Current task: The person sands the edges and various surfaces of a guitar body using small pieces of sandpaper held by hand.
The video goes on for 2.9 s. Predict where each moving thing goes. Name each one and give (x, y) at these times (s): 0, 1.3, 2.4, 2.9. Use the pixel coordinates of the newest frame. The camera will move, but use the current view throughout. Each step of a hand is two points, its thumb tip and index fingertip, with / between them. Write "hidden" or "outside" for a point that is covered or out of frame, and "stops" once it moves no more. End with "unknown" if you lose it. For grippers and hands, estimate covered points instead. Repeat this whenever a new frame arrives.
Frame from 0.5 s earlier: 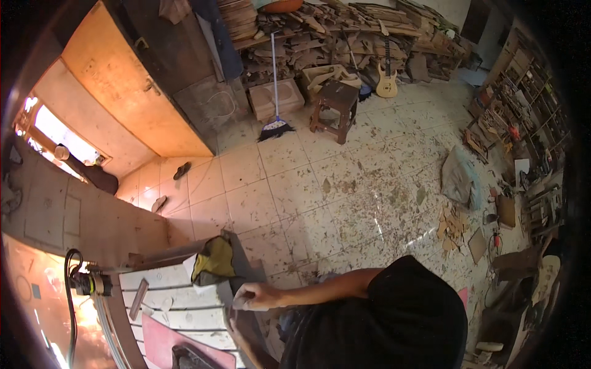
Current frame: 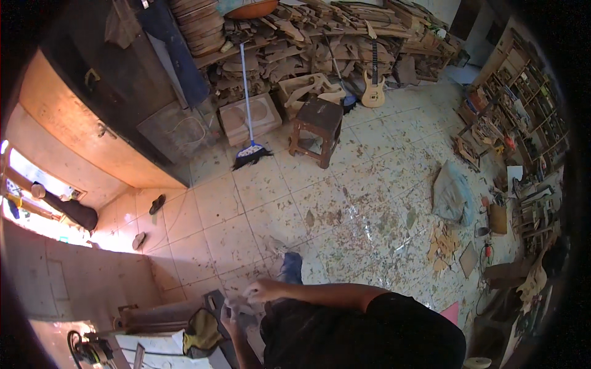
dark brown plastic stool: (317, 126) (304, 117) (242, 228) (267, 280)
small piece of sandpaper: (236, 305) hidden (329, 363) outside
left hand: (232, 309)/(231, 305) (299, 277)/(299, 291) (328, 358)/(332, 363) outside
right hand: (249, 302)/(242, 295) (324, 133)/(327, 141) (245, 204)/(259, 192) (281, 258)/(289, 239)

